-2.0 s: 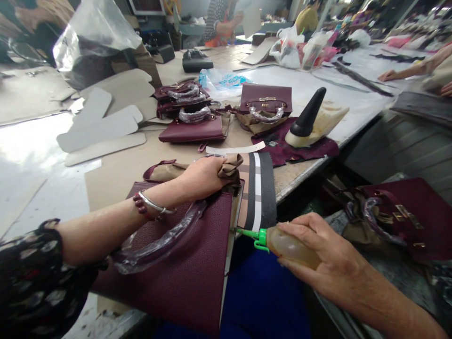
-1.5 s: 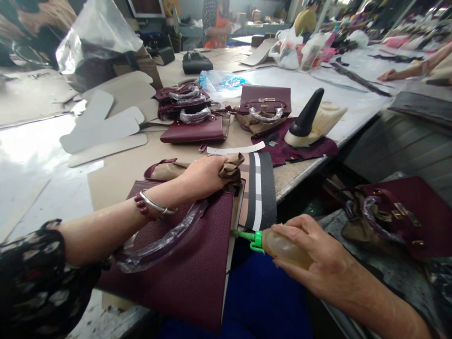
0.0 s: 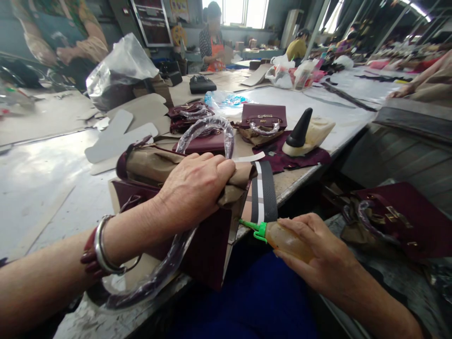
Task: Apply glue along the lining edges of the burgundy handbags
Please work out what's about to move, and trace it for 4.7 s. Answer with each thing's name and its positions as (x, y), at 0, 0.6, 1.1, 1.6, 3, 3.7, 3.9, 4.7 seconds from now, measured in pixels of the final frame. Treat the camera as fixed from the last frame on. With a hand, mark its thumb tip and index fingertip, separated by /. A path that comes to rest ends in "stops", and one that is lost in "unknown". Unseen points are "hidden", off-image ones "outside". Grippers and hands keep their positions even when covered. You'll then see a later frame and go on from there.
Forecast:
glue squeeze bottle with green nozzle: (286, 240) (277, 251) (275, 253) (279, 237) (270, 238) (268, 249) (269, 265) (272, 250)
burgundy handbag with tan lining: (180, 218) (177, 220) (173, 219) (171, 209) (154, 209) (146, 225) (139, 236) (137, 241)
left hand: (220, 189)/(226, 181) (216, 184)/(223, 185) (217, 179)/(220, 183) (212, 181)/(219, 181) (208, 208)/(215, 204) (204, 223)/(211, 217) (192, 243)/(204, 228) (164, 266)/(190, 253)
right hand: (282, 246)/(277, 225) (278, 258)/(269, 236) (276, 260)/(267, 238) (276, 242)/(272, 222) (270, 247)/(266, 229) (269, 261)/(261, 242) (271, 271)/(260, 248) (272, 259)/(265, 239)

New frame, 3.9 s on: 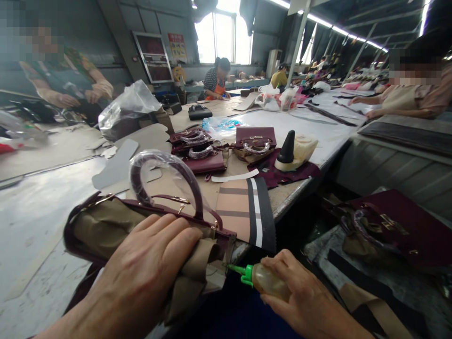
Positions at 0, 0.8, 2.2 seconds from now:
glue squeeze bottle with green nozzle: (269, 282) (271, 266) (268, 285)
burgundy handbag with tan lining: (150, 250) (147, 255) (145, 262)
left hand: (193, 254)/(202, 242) (170, 277)/(191, 266) (162, 302)/(188, 275)
right hand: (272, 288)/(259, 265) (272, 275)/(263, 254) (271, 296)/(259, 271)

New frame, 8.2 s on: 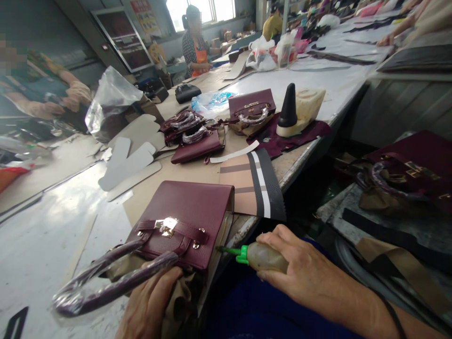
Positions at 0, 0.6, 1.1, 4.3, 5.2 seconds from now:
glue squeeze bottle with green nozzle: (266, 258) (263, 289) (265, 307) (262, 194) (209, 225)
burgundy handbag with tan lining: (180, 231) (180, 228) (179, 230) (134, 282) (160, 245)
left hand: (166, 296)/(176, 272) (166, 294)/(181, 272) (170, 292)/(182, 270) (164, 194)/(162, 200) (186, 182)/(163, 169)
right hand: (267, 271)/(255, 252) (263, 306)/(247, 277) (267, 321)/(247, 288) (261, 203)/(258, 175) (210, 225)/(211, 207)

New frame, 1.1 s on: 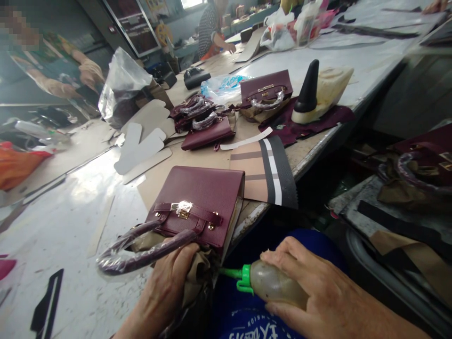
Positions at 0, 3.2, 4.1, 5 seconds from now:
glue squeeze bottle with green nozzle: (275, 285) (279, 177) (223, 207) (268, 195)
burgundy handbag with tan lining: (192, 212) (152, 255) (174, 224) (191, 211)
left hand: (185, 265)/(196, 247) (177, 177)/(175, 183) (199, 166)/(175, 154) (218, 172)/(229, 175)
right hand: (277, 298)/(258, 267) (280, 184)/(275, 158) (224, 206)/(224, 190) (276, 188)/(263, 183)

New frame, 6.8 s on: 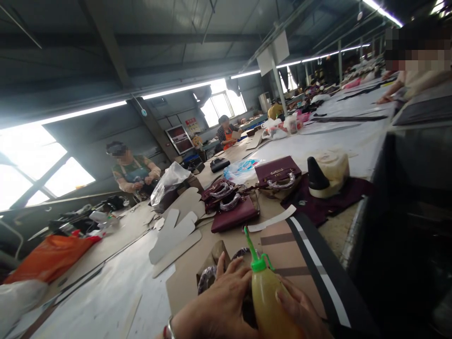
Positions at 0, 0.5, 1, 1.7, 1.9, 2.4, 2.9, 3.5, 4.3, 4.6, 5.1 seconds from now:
glue squeeze bottle with green nozzle: (270, 299) (268, 301) (293, 320) outside (341, 327) (322, 312) (325, 317) (322, 314) outside outside outside
burgundy handbag with tan lining: (212, 306) (205, 320) outside outside outside outside outside outside outside stops
left hand: outside/(270, 284) (277, 328)/(271, 290) (273, 314)/(273, 307) (257, 289)/(261, 284) (257, 284)/(259, 282) (259, 287)/(263, 283) (259, 288)/(260, 289) stops
right hand: (275, 291)/(262, 288) (271, 294)/(257, 281) (294, 318)/(277, 287) outside/(324, 313) outside/(316, 305) (325, 321)/(303, 297) (329, 323)/(303, 301) (327, 323)/(301, 301) outside/(312, 338) outside outside

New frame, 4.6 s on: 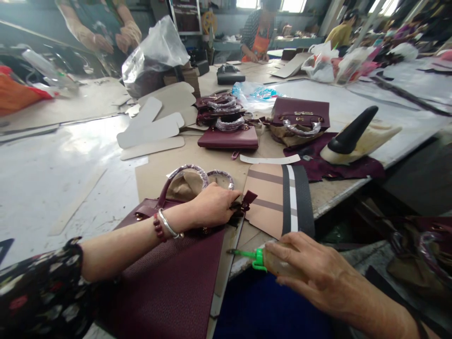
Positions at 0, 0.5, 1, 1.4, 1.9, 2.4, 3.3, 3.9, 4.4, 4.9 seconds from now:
glue squeeze bottle with green nozzle: (282, 263) (281, 297) (278, 293) (280, 302) (290, 264) (285, 238) (280, 259) (274, 275) (282, 269) (283, 248)
burgundy handbag with tan lining: (169, 275) (170, 276) (170, 275) (167, 278) (178, 211) (169, 222) (156, 240) (125, 321) (165, 241) (161, 234)
left hand: (236, 206)/(237, 206) (236, 207)/(237, 207) (235, 207)/(234, 206) (232, 204)/(234, 201) (232, 171)/(237, 171) (239, 187)/(241, 191) (245, 245)/(241, 240) outside/(218, 309) (231, 225)/(236, 223) (224, 250)/(230, 240)
right hand: (285, 272)/(265, 251) (286, 304)/(263, 279) (285, 299)/(262, 273) (284, 317)/(260, 287) (291, 274)/(276, 248) (282, 246)/(274, 227) (279, 269)/(268, 246) (274, 290)/(263, 260) (282, 284)/(270, 254) (281, 256)/(274, 233)

